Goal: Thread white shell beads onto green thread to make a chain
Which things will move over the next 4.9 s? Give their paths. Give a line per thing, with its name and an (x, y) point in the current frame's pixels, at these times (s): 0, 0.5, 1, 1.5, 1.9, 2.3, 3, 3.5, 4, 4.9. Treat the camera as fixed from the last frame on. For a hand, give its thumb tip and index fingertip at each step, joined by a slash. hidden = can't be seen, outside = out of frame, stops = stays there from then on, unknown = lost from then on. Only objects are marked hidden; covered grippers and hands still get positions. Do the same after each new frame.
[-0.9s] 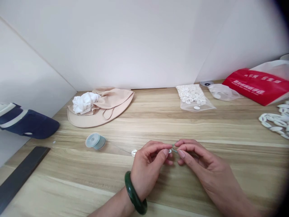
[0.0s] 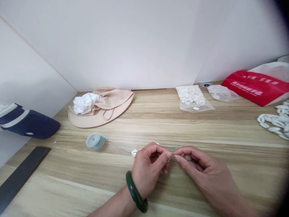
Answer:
left hand: (172, 153)/(171, 160) (173, 152)/(173, 157) (174, 154)/(170, 144) (175, 156)/(170, 145) (176, 157)/(170, 145) (176, 158)/(171, 147) (176, 155)/(173, 148) (175, 154)/(172, 147) (167, 149)/(171, 147) (166, 152)/(171, 154)
right hand: (177, 157)/(175, 159) (179, 154)/(177, 157) (181, 154)/(179, 157) (181, 155)/(179, 156) (179, 155)/(177, 157) (178, 155)/(175, 157) (179, 156)/(172, 152) (181, 155)/(175, 150) (181, 151)/(177, 150) (182, 151)/(176, 147)

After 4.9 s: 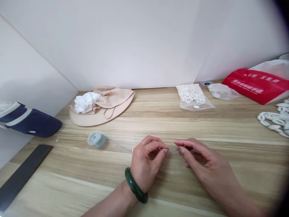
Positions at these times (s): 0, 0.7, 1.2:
thin green thread: (173, 150) (173, 149) (175, 145)
left hand: (166, 150)/(171, 151) (169, 151)/(174, 152) (172, 150)/(171, 140)
right hand: (182, 148)/(176, 145) (177, 152)/(176, 155) (182, 148)/(181, 149)

